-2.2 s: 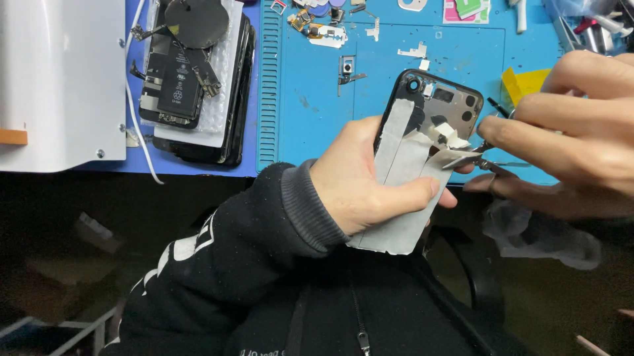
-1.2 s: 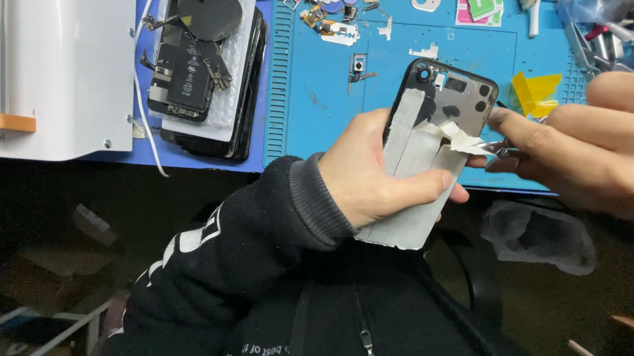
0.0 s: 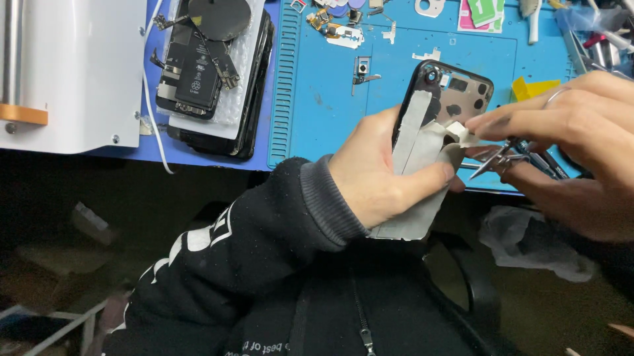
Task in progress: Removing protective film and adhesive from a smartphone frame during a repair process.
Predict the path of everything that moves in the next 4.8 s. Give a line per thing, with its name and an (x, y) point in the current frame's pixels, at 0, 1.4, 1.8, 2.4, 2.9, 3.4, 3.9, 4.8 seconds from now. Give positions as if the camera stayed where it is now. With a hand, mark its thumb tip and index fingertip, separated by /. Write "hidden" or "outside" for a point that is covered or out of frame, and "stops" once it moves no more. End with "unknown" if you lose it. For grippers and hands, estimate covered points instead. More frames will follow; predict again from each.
black phone frame with white tape: (433, 150) (433, 158) (438, 161) (443, 172) (437, 179) (436, 180) (438, 177) (438, 174)
small metal scissors: (503, 154) hidden hidden (549, 183) (493, 178) (481, 183) (489, 180) (506, 189)
left hand: (451, 171)/(461, 134) (459, 167)/(469, 132) (456, 170)/(472, 127) (455, 188)/(472, 131) (450, 198)/(466, 130) (450, 199)/(465, 133) (449, 198)/(466, 127) (447, 193)/(466, 122)

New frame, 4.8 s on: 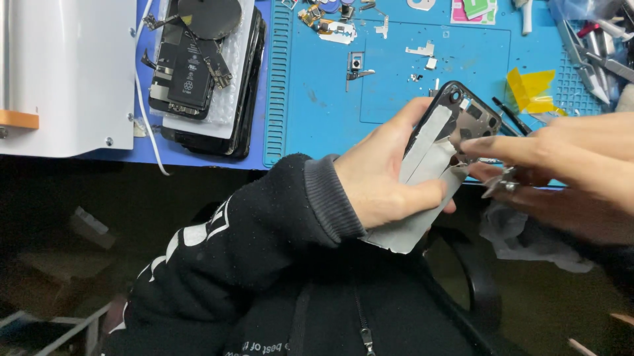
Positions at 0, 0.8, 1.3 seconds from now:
black phone frame with white tape: (433, 167) (435, 157) (428, 142)
small metal scissors: (503, 181) (615, 153) (623, 154)
left hand: (442, 186)/(460, 114) (465, 163)/(476, 109) (457, 147)/(476, 110)
right hand: (485, 181)/(472, 146) (559, 147)/(574, 150) (571, 148)/(578, 149)

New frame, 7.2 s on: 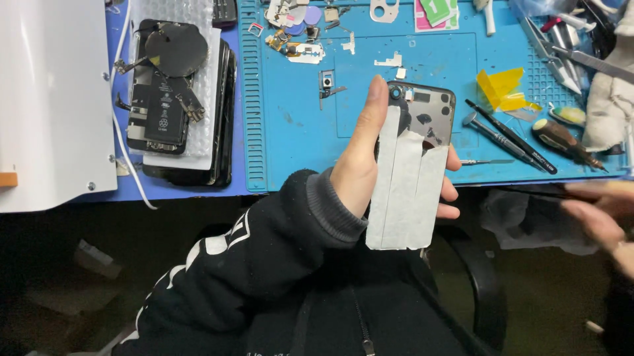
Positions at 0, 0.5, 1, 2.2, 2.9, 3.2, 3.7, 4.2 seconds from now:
black phone frame with white tape: (410, 164) (412, 165) (405, 164) (414, 167) (413, 167) (417, 168) (431, 153) (413, 141)
small metal scissors: hidden (454, 170) (451, 159) (457, 213) (458, 218) (487, 164) (507, 155) (575, 151)
left hand: (365, 85)/(455, 136) (373, 92)/(457, 121) (378, 101)/(428, 112) (364, 101)/(448, 107) (366, 97)/(442, 90) (394, 123)/(435, 118) (420, 149)/(442, 127) (416, 147)/(423, 98)
right hand: (570, 198)/(571, 189) (423, 151)/(420, 122) (414, 156)/(425, 133) (442, 182)/(433, 151) (433, 181)/(431, 158) (430, 162)/(445, 139) (444, 140)/(458, 127) (493, 155)/(508, 106)

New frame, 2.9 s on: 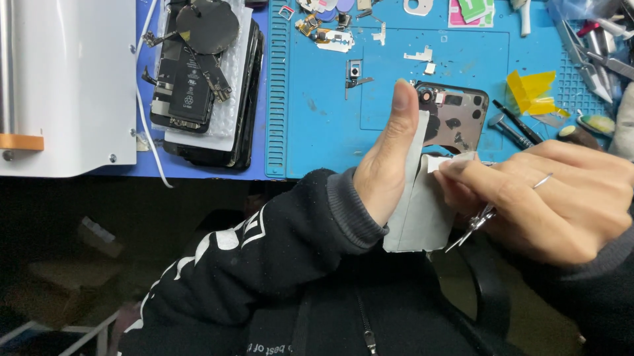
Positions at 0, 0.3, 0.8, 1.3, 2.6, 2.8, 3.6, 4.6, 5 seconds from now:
black phone frame with white tape: (434, 166) (437, 167) (453, 152) (434, 139) (437, 138) (437, 136) (436, 130) (465, 145) (467, 145)
small metal scissors: (479, 221) (514, 166) (536, 158) (605, 157) (520, 129) (500, 142) (554, 172) (486, 144) (489, 143)
left hand: (392, 90)/(467, 86) (419, 119)/(458, 115) (443, 147)/(465, 126) (439, 145)/(448, 94) (436, 149)/(397, 56) (437, 150)/(399, 53) (428, 121)/(435, 108) (449, 139)/(459, 132) (451, 137)/(463, 132)
right hand: (454, 181)/(456, 157) (452, 161)/(469, 138) (468, 139)/(485, 127) (516, 157)/(535, 106) (469, 128)/(463, 82) (457, 132)/(455, 103) (503, 203)/(548, 134) (469, 200)/(529, 156) (470, 191)/(522, 156)

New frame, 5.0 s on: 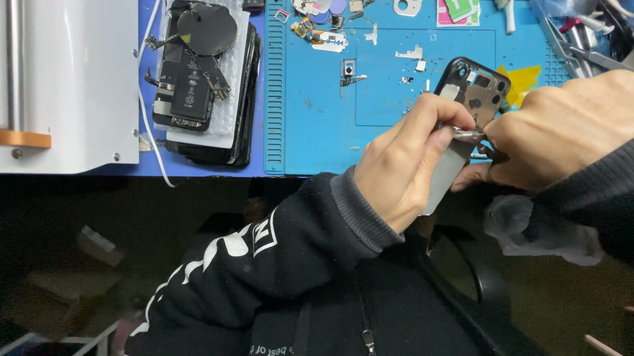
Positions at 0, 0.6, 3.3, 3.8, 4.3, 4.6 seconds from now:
black phone frame with white tape: (460, 137) (447, 128) (453, 144) (448, 149) (446, 148) (442, 152)
small metal scissors: (481, 140) (501, 143) hidden hidden (579, 280) (579, 265)
left hand: (444, 131)/(455, 126) (433, 124)/(441, 108) (451, 158)/(437, 77) (452, 161)/(434, 79) (441, 152)/(436, 83) (439, 157)/(431, 85)
right hand: (466, 188)/(514, 152) (478, 197)/(545, 157) unknown

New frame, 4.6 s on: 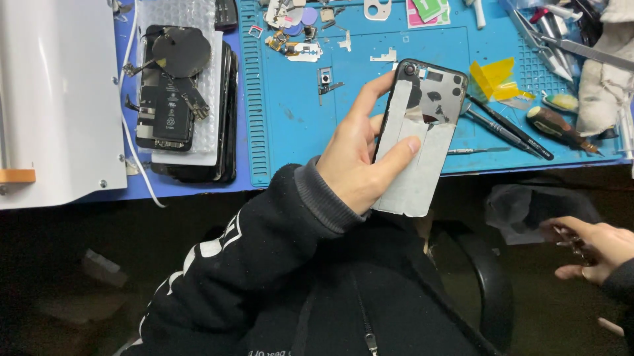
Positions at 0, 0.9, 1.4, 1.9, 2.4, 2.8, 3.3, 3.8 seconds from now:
black phone frame with white tape: (417, 137) (423, 136) (430, 146) (438, 145) (428, 155) (431, 158) (432, 158) (439, 150)
small metal scissors: (577, 244) (525, 213) (473, 181) (473, 181) (510, 160) (470, 154) (463, 155) (478, 156)
left hand: (414, 142)/(402, 74) (415, 142)/(431, 81) (459, 178)/(455, 169) (462, 178)/(452, 172) (424, 164)/(407, 69) (428, 166)/(409, 79) (428, 169)/(414, 68) (429, 163)/(411, 72)

